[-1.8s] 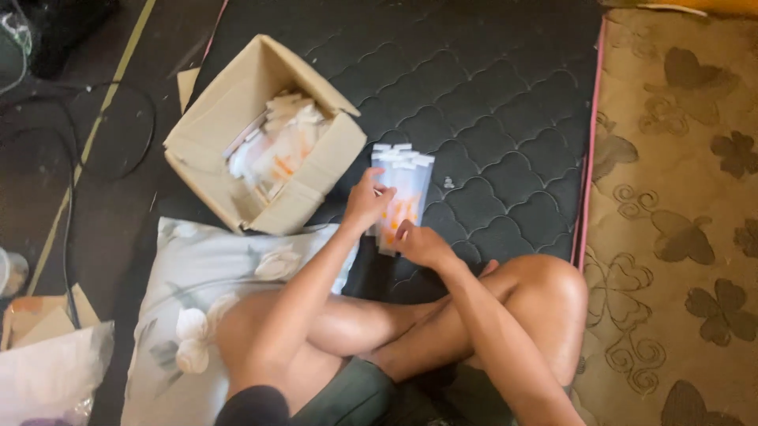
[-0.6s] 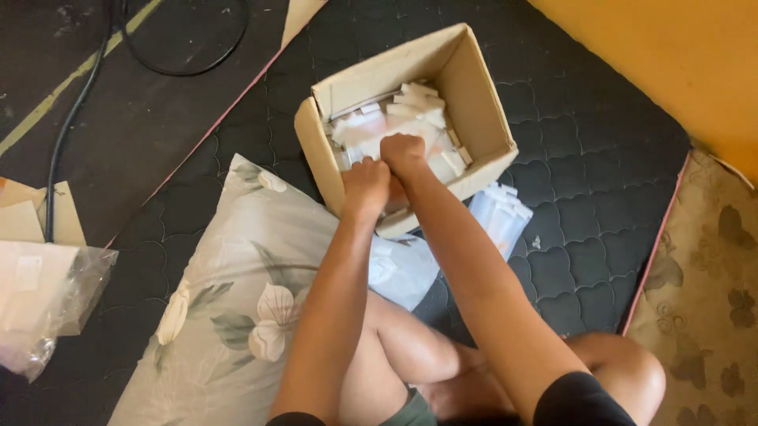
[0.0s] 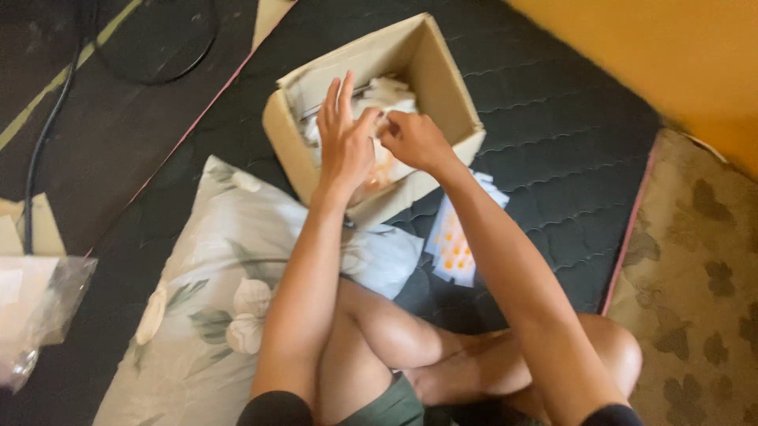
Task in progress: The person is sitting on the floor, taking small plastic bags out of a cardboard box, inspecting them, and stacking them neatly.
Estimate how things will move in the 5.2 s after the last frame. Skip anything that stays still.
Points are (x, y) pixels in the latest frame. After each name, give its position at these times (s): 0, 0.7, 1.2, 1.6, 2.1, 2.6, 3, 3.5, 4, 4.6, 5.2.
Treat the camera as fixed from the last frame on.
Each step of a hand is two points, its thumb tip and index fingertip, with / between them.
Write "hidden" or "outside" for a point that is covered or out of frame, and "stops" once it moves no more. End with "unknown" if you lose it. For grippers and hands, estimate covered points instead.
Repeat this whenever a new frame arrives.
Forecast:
clear plastic bag with orange print: (379, 148) (509, 245) (501, 235) (498, 231) (503, 232) (502, 232) (503, 232) (509, 239) (507, 255) (474, 270) (473, 281)
left hand: (359, 138)/(378, 119) (505, 245)/(498, 239) (460, 215)/(455, 212) (467, 218)/(463, 212) (467, 215)/(465, 212) (463, 216)/(462, 212) (464, 216)/(463, 212) (463, 233)/(464, 229) (500, 259)/(495, 247) (469, 225)/(469, 224) (473, 231)/(471, 227)
right hand: (388, 135)/(395, 143) (515, 260)/(514, 251) (540, 242)/(539, 240) (533, 236)/(532, 235) (543, 239)/(539, 238) (540, 239)/(538, 238) (539, 240)/(536, 237) (551, 243)/(552, 242) (521, 244)/(521, 242) (472, 280)/(478, 275) (470, 316)/(466, 305)

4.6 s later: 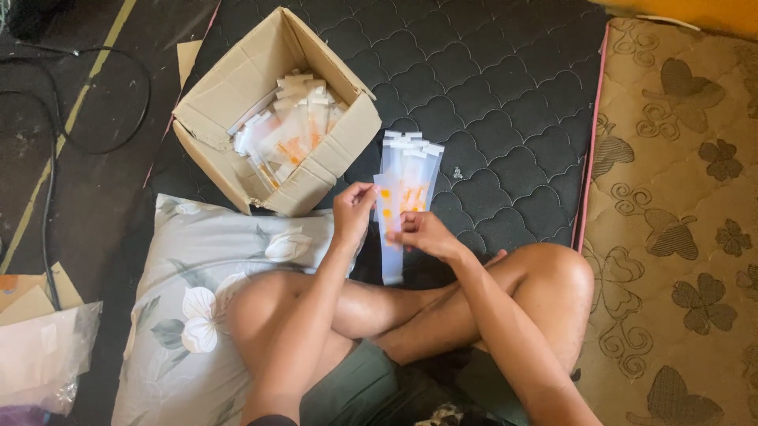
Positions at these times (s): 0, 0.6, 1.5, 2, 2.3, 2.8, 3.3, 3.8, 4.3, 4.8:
clear plastic bag with orange print: (391, 228) (390, 238) (383, 216) (433, 182) (431, 195) (431, 187) (419, 185) stops
left hand: (375, 188)/(378, 187) (380, 192)/(379, 189) (358, 180)/(359, 176) (391, 196)/(385, 195) (402, 203)/(400, 209) (376, 195)/(381, 196) (365, 186)/(368, 190) (361, 183)/(365, 185) stops
right hand: (389, 238)/(394, 231) (388, 271)/(387, 262) (389, 257)/(390, 253) (450, 175)/(441, 180) (408, 200)/(412, 210) (445, 179)/(446, 181) stops

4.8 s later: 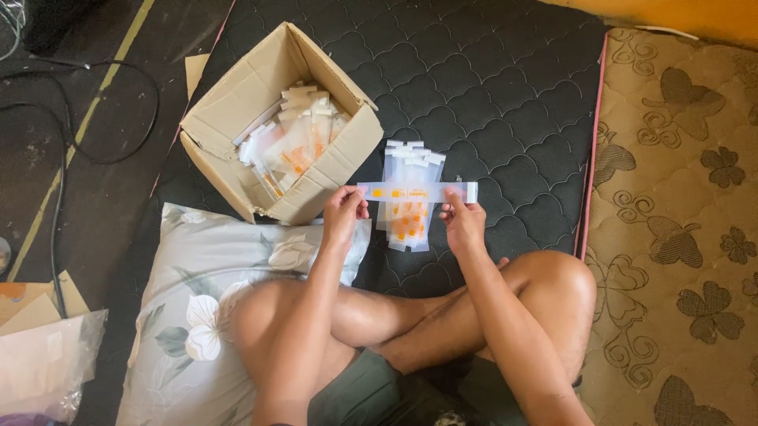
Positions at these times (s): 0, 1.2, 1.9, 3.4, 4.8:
clear plastic bag with orange print: (417, 193) (397, 232) (394, 230) (411, 209) (382, 226)
left hand: (362, 193)/(367, 191) (383, 200)/(384, 200) (381, 198)/(381, 196) (397, 219)/(397, 218) (371, 191)/(371, 191)
right hand: (448, 192)/(452, 194) (393, 244)/(394, 234) (393, 284)/(390, 278) (421, 201)/(428, 200) (386, 257)/(382, 270)

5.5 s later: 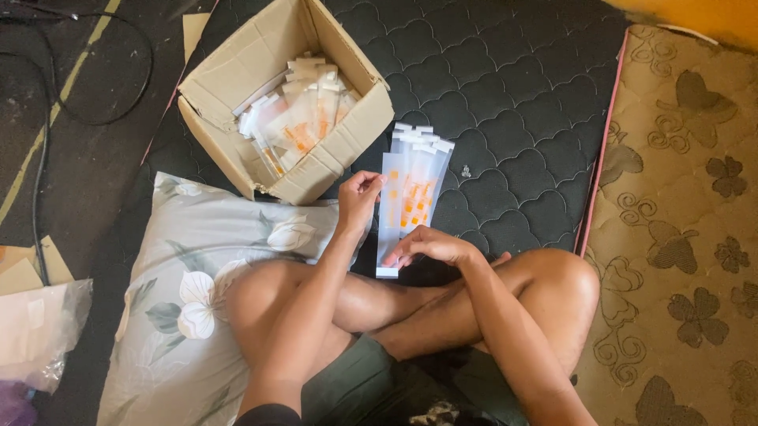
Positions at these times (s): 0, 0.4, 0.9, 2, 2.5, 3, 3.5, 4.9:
clear plastic bag with orange print: (390, 215) (390, 216) (392, 214) (458, 206) (438, 181) (430, 178) (430, 179) (404, 222)
left hand: (384, 178)/(385, 177) (382, 178)/(383, 177) (380, 177)/(380, 177) (415, 200)/(415, 208) (388, 183)/(388, 192) (377, 182)/(380, 182) (373, 178)/(376, 177) (389, 186)/(391, 184)
right hand: (399, 252)/(386, 262) (399, 251)/(387, 262) (397, 247)/(390, 261) (417, 200)/(418, 211) (449, 184)/(445, 182) (467, 180)/(467, 178) (466, 180)/(466, 179) (393, 224)/(394, 220)

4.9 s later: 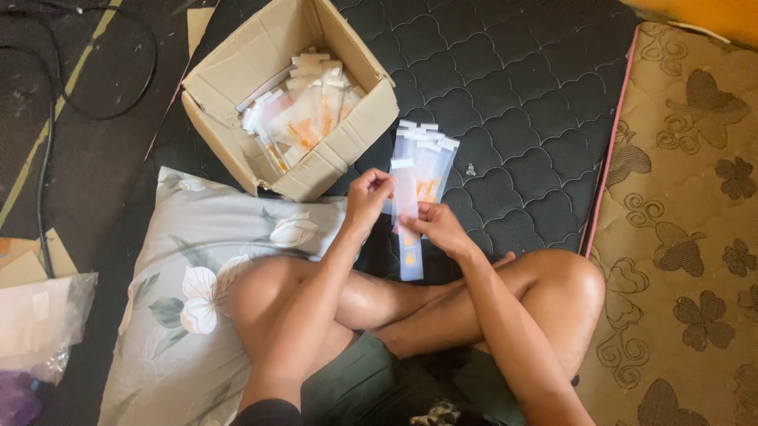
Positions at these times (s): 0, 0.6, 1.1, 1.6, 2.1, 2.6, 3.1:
clear plastic bag with orange print: (407, 220) (400, 217) (399, 218) (399, 218) (402, 166) (436, 193) (433, 185)
left hand: (393, 183)/(394, 182) (389, 177)/(390, 176) (387, 180)/(389, 176) (388, 179)/(389, 176) (362, 166)/(355, 161) (418, 203)/(414, 202) (393, 188)/(389, 184)
right hand: (396, 221)/(397, 218) (388, 263)/(390, 260) (387, 266)/(395, 267) (387, 265)/(395, 266) (440, 187)/(442, 182) (416, 197)/(419, 203) (451, 182)/(454, 186)

